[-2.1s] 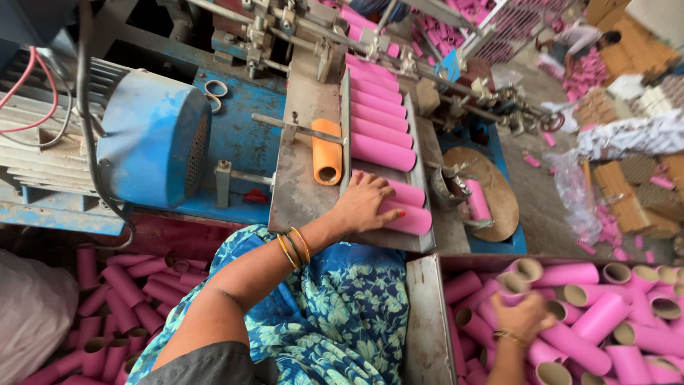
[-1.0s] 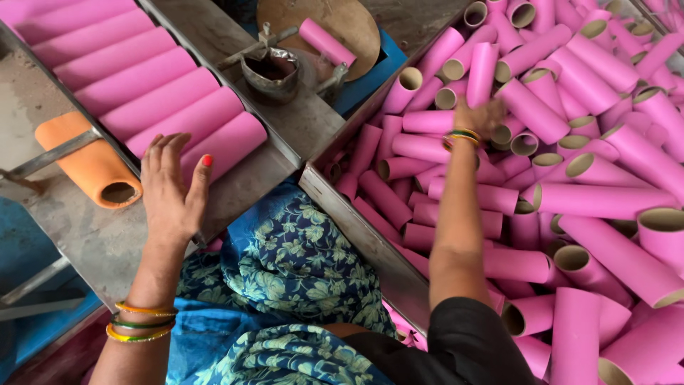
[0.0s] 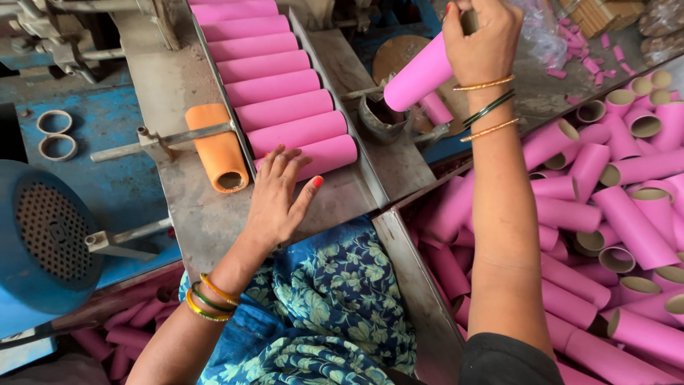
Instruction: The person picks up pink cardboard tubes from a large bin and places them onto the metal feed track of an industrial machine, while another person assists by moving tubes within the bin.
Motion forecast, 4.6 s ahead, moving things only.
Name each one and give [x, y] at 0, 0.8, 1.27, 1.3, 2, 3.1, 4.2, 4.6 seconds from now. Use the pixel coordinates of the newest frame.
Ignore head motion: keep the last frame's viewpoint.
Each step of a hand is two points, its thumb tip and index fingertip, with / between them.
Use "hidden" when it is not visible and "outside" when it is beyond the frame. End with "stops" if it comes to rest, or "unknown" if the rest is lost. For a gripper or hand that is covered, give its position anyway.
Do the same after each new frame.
pink cardboard tube: [308, 159] [284, 153] [273, 117] stops
pink cardboard tube: [422, 73] [400, 106] [410, 101] [399, 110] [271, 83] stops
pink cardboard tube: hidden hidden hidden hidden hidden [473, 197] [457, 186] [457, 186]
pink cardboard tube: hidden hidden hidden hidden hidden hidden [410, 246] [440, 202]
pink cardboard tube: hidden hidden hidden hidden hidden hidden [497, 211] [489, 178]
left hand: [318, 183]/[306, 157] [313, 186]/[304, 165] [318, 245]/[313, 229] [320, 253]/[313, 238] [331, 267]/[321, 259] [455, 279]/[454, 192] [415, 230]/[416, 194] [410, 200]/[431, 169]
right hand: [454, 9]/[459, 5] [413, 115]/[402, 65] [449, 116]/[451, 74] [438, 126]/[443, 81] [465, 151]/[476, 140] [458, 243]/[468, 233] [433, 184]/[428, 173] [537, 165]/[533, 151]

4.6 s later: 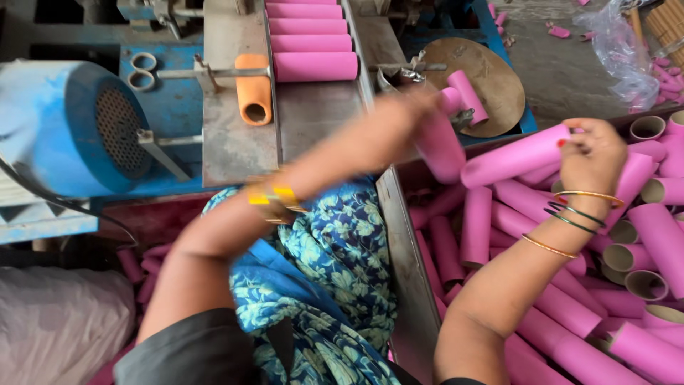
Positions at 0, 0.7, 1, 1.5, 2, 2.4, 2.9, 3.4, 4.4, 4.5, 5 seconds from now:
pink cardboard tube: [444, 104] [429, 114] [430, 109] [327, 64] [327, 68] [322, 87] [304, 42] stops
pink cardboard tube: [438, 144] [305, 33] stops
pink cardboard tube: [516, 156] [530, 134] [538, 132] [537, 130] [546, 130] [544, 127] [386, 103] [317, 70] [305, 52] stops
pink cardboard tube: hidden hidden hidden [482, 174] [482, 174] [482, 174] [482, 174] [485, 163] [387, 104] [360, 100] [317, 95]
pink cardboard tube: hidden hidden hidden hidden hidden hidden hidden hidden [535, 203] [535, 203] [511, 183]
pink cardboard tube: hidden hidden hidden hidden hidden hidden hidden hidden [521, 224] [521, 224] [500, 205]
left hand: [414, 145]/[432, 111] [427, 107]/[437, 91] [418, 118]/[426, 94] [306, 89]/[321, 48] [311, 98]/[319, 64] [317, 111]/[325, 58] [385, 123]/[417, 73] [323, 107]/[340, 74] [355, 130]/[370, 86] [335, 125]/[346, 84] [322, 113]/[331, 93]
right hand: [571, 145]/[567, 128] [586, 125]/[590, 114] [596, 127]/[602, 117] [593, 128]/[595, 120] [604, 132]/[612, 126] [601, 119]/[611, 115] [518, 118]/[521, 115] [473, 173]/[491, 162] [613, 227]/[617, 212] [581, 221]/[579, 230] [534, 198]/[544, 208]

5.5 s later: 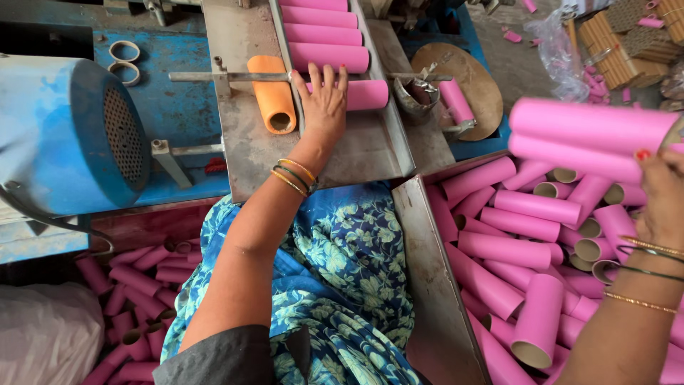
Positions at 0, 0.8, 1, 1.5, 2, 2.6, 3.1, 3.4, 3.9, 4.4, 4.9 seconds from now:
pink cardboard tube: [344, 95] [335, 53] [335, 53] [335, 53] [335, 53] hidden hidden hidden hidden hidden hidden
pink cardboard tube: [593, 123] [357, 104] [371, 92] [358, 91] [352, 54] [352, 54] [352, 54] [352, 54] hidden hidden hidden
pink cardboard tube: [577, 158] [363, 132] [370, 125] [372, 133] [375, 83] [375, 83] [375, 83] [375, 83] hidden hidden hidden
pink cardboard tube: [534, 248] [534, 248] [534, 248] [519, 254] [556, 228] [392, 97] stops
pink cardboard tube: [538, 319] [538, 319] [538, 319] [538, 319] [535, 295] [517, 271] [476, 160] [362, 119] [357, 83] stops
pink cardboard tube: hidden hidden hidden hidden hidden hidden hidden [447, 261] [520, 205] [465, 134] [347, 102]
pink cardboard tube: hidden hidden hidden hidden hidden hidden hidden hidden hidden [505, 206] [536, 193]
left hand: [337, 100]/[343, 65] [351, 128]/[342, 104] [341, 124]/[337, 97] [343, 128]/[340, 106] [492, 244]/[532, 173] [455, 199]/[464, 137] [433, 195]/[458, 134] [350, 135]/[375, 87] [513, 236]/[525, 183] [463, 164]/[466, 134] [394, 116]/[420, 82]
right hand: [644, 160]/[646, 164] [528, 193]/[535, 180] [555, 281]/[566, 271] [533, 255]/[543, 249] [539, 238]/[551, 230] [557, 218]/[588, 204] [473, 243]/[471, 229] [452, 273]/[432, 243] [510, 220]/[511, 194] [451, 227]/[454, 209] [526, 207]/[537, 201]

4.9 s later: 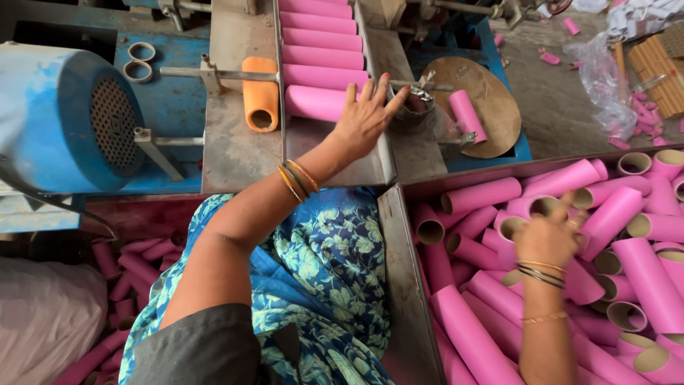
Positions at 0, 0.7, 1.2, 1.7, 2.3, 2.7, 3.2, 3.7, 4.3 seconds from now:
pink cardboard tube: [534, 209] [411, 218] [327, 84] stops
pink cardboard tube: [513, 230] [408, 267] [403, 241] [333, 126] [335, 126] [326, 86] stops
pink cardboard tube: hidden [555, 231] [555, 231] [555, 231] [561, 228] [599, 201] [372, 136] [338, 130] [321, 106]
pink cardboard tube: hidden hidden hidden hidden hidden hidden [543, 227] [543, 227] [552, 242]
pink cardboard tube: hidden hidden hidden hidden hidden hidden [534, 248] [534, 248] [552, 275]
left hand: [381, 121]/[407, 87] [421, 249]/[432, 200] [396, 187]/[398, 135] [345, 150]/[369, 105] [378, 175]/[397, 127] [459, 229]/[507, 175] [339, 155]/[345, 115] [330, 148]/[336, 111] [326, 144]/[332, 104]
right hand: [525, 224]/[537, 218] [456, 242]/[459, 196] [455, 232]/[443, 218] [543, 231]/[591, 220] [519, 273]/[531, 245] [506, 244]/[519, 196] [446, 246]/[457, 234] [469, 282]/[485, 259] [579, 261]/[588, 244]

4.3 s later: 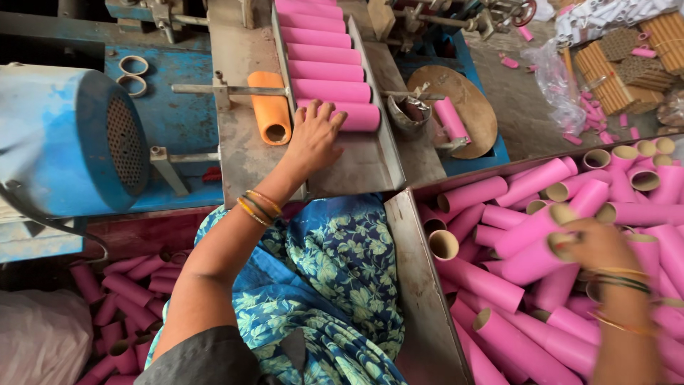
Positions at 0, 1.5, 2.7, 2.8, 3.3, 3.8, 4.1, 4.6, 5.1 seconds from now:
pink cardboard tube: [340, 117] [336, 90] hidden hidden hidden hidden hidden hidden hidden
pink cardboard tube: [534, 230] [355, 124] hidden hidden hidden hidden hidden hidden hidden
pink cardboard tube: [538, 259] [357, 161] hidden hidden hidden hidden hidden hidden hidden
pink cardboard tube: hidden hidden [499, 220] [502, 215] [473, 207] [447, 201] [433, 197] [495, 187] [503, 150]
pink cardboard tube: hidden hidden hidden hidden hidden outside [398, 331] [480, 237] [474, 227]
pink cardboard tube: hidden hidden hidden hidden hidden hidden hidden [645, 289] [637, 273]
left hand: [335, 151]/[341, 113] [344, 153]/[345, 107] [446, 243]/[479, 185] [476, 256]/[508, 195] unknown
right hand: [558, 245]/[563, 230] [441, 162]/[433, 145] [488, 234]/[515, 203] [543, 266]/[588, 237] outside outside outside [614, 315]/[655, 326] unknown

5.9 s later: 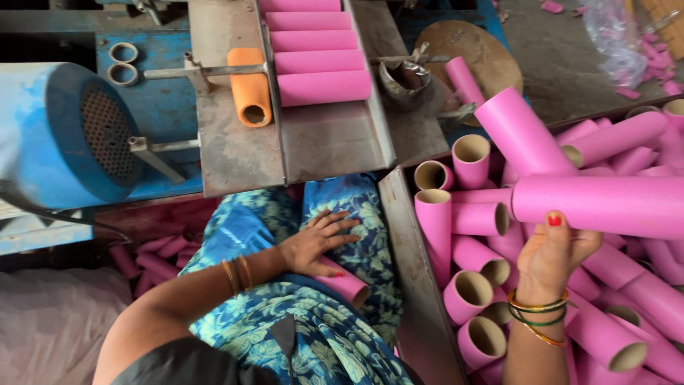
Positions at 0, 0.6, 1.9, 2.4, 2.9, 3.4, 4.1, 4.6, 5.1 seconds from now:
pink cardboard tube: [340, 281] [347, 124] [325, 139] [325, 139] hidden hidden hidden hidden hidden
pink cardboard tube: [598, 205] [618, 222] [523, 179] [567, 197] [522, 164] [332, 83] [309, 86] [302, 86] [302, 86]
pink cardboard tube: [434, 235] [434, 235] [434, 235] [434, 235] [434, 235] [438, 227] [454, 204] [397, 160] [324, 123]
left hand: [340, 278]/[360, 239] [336, 145]/[351, 97] [423, 185]/[426, 130] [504, 231]/[524, 179] [454, 166]/[506, 117] [333, 101]/[346, 64] [331, 123]/[341, 84] [389, 189]/[411, 119] [330, 128]/[347, 99]
right hand: [556, 212]/[557, 211] [562, 218]/[579, 197] [468, 219]/[474, 211] [455, 222]/[474, 193] [455, 202]/[457, 184] [441, 228]/[442, 192] [467, 215]/[479, 200] [410, 184]/[437, 145] [437, 172]/[452, 138]

